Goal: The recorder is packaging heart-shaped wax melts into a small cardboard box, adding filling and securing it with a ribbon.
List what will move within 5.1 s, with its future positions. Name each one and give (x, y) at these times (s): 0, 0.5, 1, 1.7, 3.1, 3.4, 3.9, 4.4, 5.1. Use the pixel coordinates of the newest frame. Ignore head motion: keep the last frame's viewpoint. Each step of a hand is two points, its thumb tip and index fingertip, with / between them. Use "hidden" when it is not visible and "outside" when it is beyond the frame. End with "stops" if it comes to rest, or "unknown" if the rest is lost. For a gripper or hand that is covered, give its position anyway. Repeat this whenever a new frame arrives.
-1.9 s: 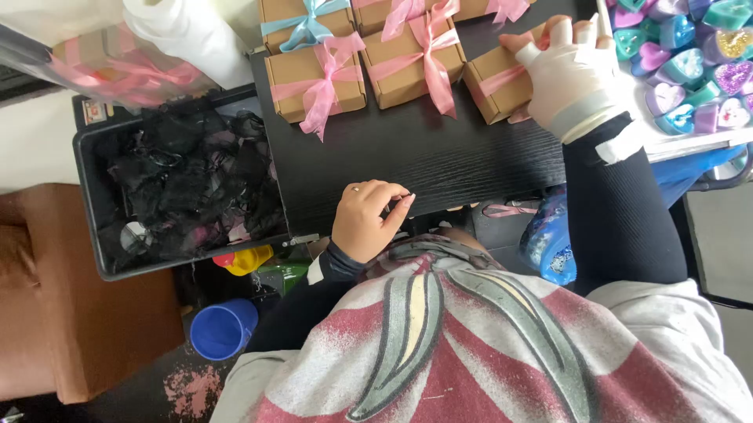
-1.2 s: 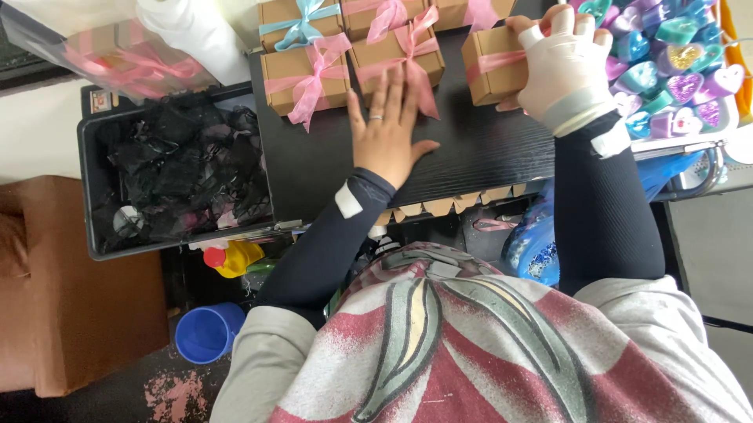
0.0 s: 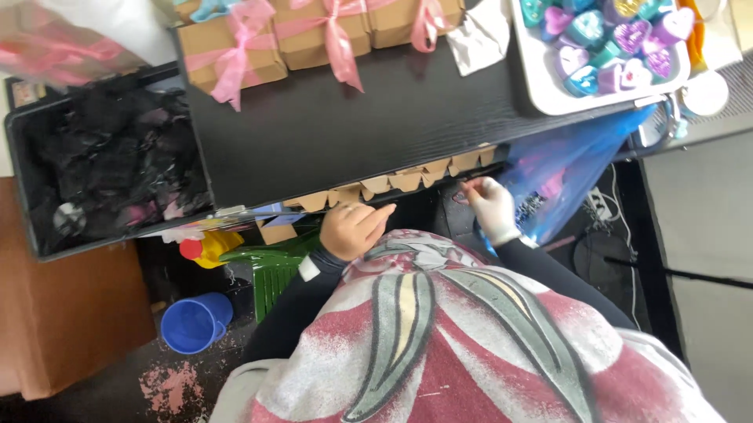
open small cardboard box: hidden hidden hidden (450, 170) (366, 120) (378, 113) (381, 99) (417, 101) (417, 101)
left hand: (384, 217)/(392, 205) (358, 170)/(360, 159) (353, 164)/(354, 151) (348, 162)/(350, 151) (324, 113)/(316, 96) (334, 78)/(300, 35) (410, 150)/(392, 85) (451, 196)/(455, 192) (485, 179)/(478, 163)
right hand: (465, 187)/(465, 187) (460, 156)/(454, 163) (456, 146)/(447, 155) (455, 163)/(452, 166) (401, 193)/(399, 151) (409, 180)/(405, 165) (474, 176)/(491, 152) (481, 230)/(482, 221) (458, 205)/(455, 203)

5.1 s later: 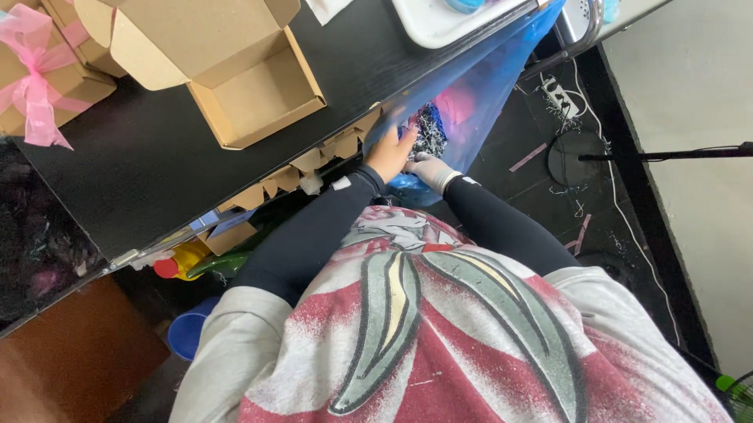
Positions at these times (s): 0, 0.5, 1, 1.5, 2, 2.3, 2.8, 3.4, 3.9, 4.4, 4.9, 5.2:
clump of blue and white shredded paper: (426, 135) (425, 131) (433, 131) (440, 125) (423, 146) (418, 145) (414, 143) (428, 134) (454, 113) (437, 128) (437, 130) (429, 129)
left hand: (415, 132)/(405, 115) (399, 151)/(393, 127) (425, 170)/(401, 122) (410, 168)/(407, 151) (401, 170)/(398, 151) (403, 167)/(398, 151) (404, 172)/(403, 154) (405, 165)/(395, 172) (395, 159)/(387, 165) (406, 154)/(399, 145) (400, 165)/(392, 156) (392, 172)/(384, 168)
right hand: (402, 164)/(402, 161) (405, 160)/(415, 152) (449, 127)/(441, 126) (450, 119)/(445, 101) (442, 159)/(439, 147) (412, 164)/(401, 147) (400, 165)/(404, 136) (453, 133)/(445, 114) (462, 108)/(466, 92) (440, 130)/(434, 125) (440, 114)/(434, 109) (445, 124)/(448, 120)

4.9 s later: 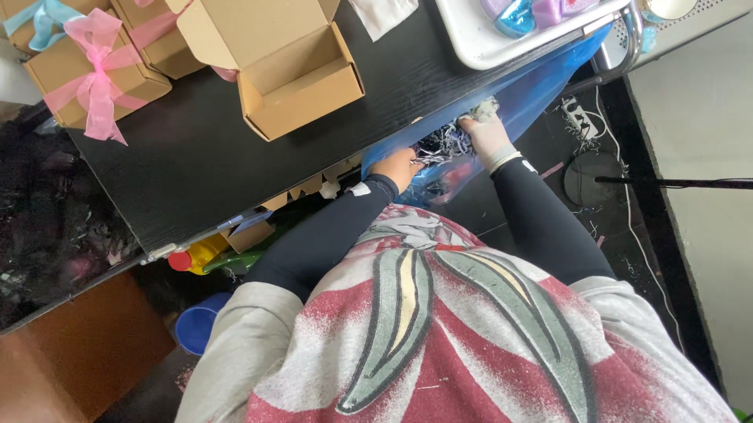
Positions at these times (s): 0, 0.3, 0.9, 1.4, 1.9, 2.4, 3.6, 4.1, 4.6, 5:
open small cardboard box: (287, 56) (287, 56) (287, 56) (287, 56) (287, 56) (287, 56) (287, 56) (287, 56) (276, 78) (289, 105)
clump of blue and white shredded paper: (461, 132) (454, 130) (505, 135) (407, 212) (278, 174) (246, 158) hidden hidden (224, 132) (306, 143)
left hand: (421, 165)/(413, 156) (413, 172)/(405, 168) (433, 155)/(433, 128) (371, 169)/(425, 136) (320, 180)/(303, 127) (241, 157)/(265, 76) (285, 144)/(320, 106) (272, 154)/(306, 103) (245, 141)/(193, 98) (332, 182)/(307, 118)
right hand: (465, 116)/(458, 111) (469, 126)/(472, 122) (491, 159)/(486, 129) (402, 204)/(390, 182) (332, 243)/(312, 245) (259, 176)/(205, 136) (268, 186)/(207, 153) (257, 257)/(197, 202) (320, 166)/(318, 97) (343, 184)/(344, 159)

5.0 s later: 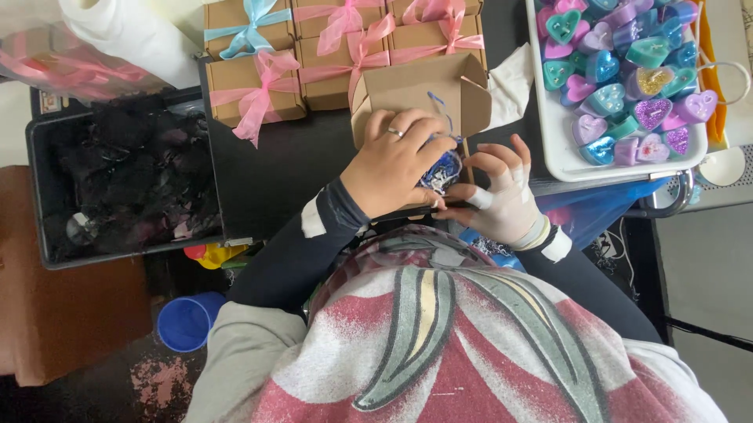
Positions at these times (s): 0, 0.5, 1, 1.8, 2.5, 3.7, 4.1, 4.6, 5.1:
open small cardboard box: (418, 135) (421, 148) (424, 144) (429, 140) (432, 142) (424, 139) (428, 139) (427, 143) (422, 138)
clump of blue and white shredded paper: (435, 168) (419, 173) (427, 174) (431, 169) (438, 167) (428, 164) (426, 161) (417, 167) (403, 176)
left hand: (441, 205)/(448, 149) (423, 219)/(414, 199) (408, 217)/(389, 193) (420, 228)/(410, 190) (427, 227)/(417, 192) (419, 222)/(414, 179) (410, 213)/(400, 191) (411, 210)/(401, 190) (414, 203)/(388, 163)
right hand: (438, 211)/(454, 190) (438, 222)/(431, 184) (453, 219)/(456, 177) (455, 222)/(460, 183) (456, 218)/(473, 178) (438, 207)/(450, 171) (418, 206)/(420, 194) (401, 201)/(404, 160) (388, 222)/(390, 154)

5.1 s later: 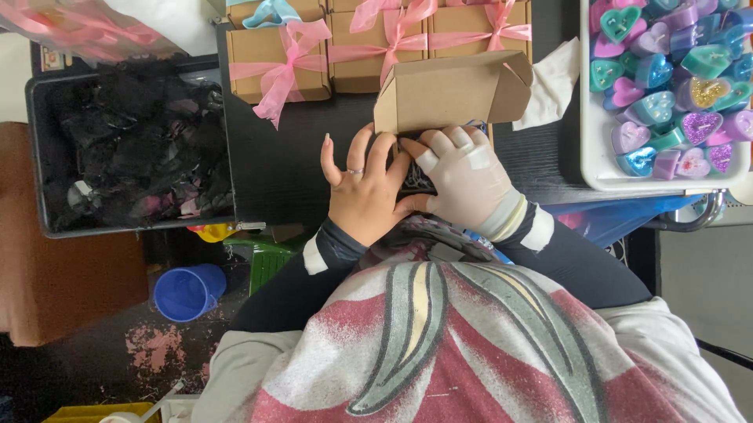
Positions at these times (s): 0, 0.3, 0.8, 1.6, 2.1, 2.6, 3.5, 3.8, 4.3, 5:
open small cardboard box: (445, 127) (446, 131) (439, 130) (440, 95) stops
clump of blue and white shredded paper: (421, 167) (441, 158) (434, 155) (436, 120) stops
light blue heart wax melt: (653, 107) (653, 107) (653, 107) hidden hidden (507, 189) stops
left hand: (431, 195)/(406, 151) (432, 194)/(406, 159) (427, 191)/(415, 173) (472, 174)/(481, 156) (472, 171)/(475, 157) (470, 173)/(476, 160) (469, 173)/(471, 168) stops
right hand: (402, 213)/(410, 142) (445, 201)/(469, 148) (438, 203)/(468, 144) (634, 133)/(681, 114) (650, 133)/(672, 109) (503, 202)/(493, 171) (681, 157)/(709, 131) (690, 167)/(717, 135) (672, 148)/(706, 121) (669, 146)/(707, 128)

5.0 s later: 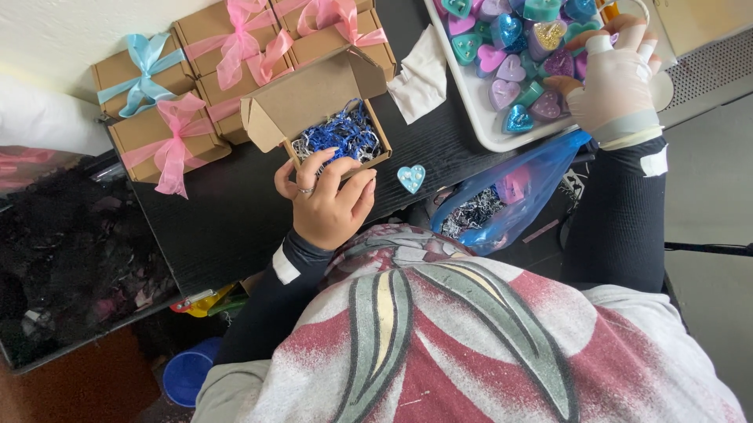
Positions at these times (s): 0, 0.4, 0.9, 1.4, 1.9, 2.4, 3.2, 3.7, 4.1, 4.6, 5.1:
light blue heart wax melt: (411, 179) (411, 179) (396, 187) (321, 211) (355, 201) (361, 203) (364, 217) (347, 216) (311, 223) (283, 214) (283, 214)
purple glitter heart wax melt: hidden (526, 115) (415, 171) (367, 179) stops
white wiping cloth: (419, 79) (419, 79) (419, 79) (410, 81) (375, 173) (389, 192) (358, 190) (391, 234) (414, 197) (439, 173) (450, 180)
left hand: (372, 179)/(369, 174) (403, 194)/(391, 161) (403, 190)/(386, 169) (333, 223)/(308, 196) (367, 215)/(337, 173) (392, 218)/(344, 160) (392, 233)/(371, 196) (373, 234)/(355, 186) (337, 234)/(313, 205) (312, 219)/(277, 195) (385, 188)/(357, 160)
right hand: (556, 87)/(581, 60) (518, 138)/(532, 103) (420, 189)/(424, 152) (412, 114)/(415, 80) (391, 183)/(379, 173) (386, 199)/(387, 191) (390, 222)/(356, 195) (381, 208)/(374, 218) (408, 181)/(405, 194) (445, 154)/(431, 157) (458, 160)/(438, 167)

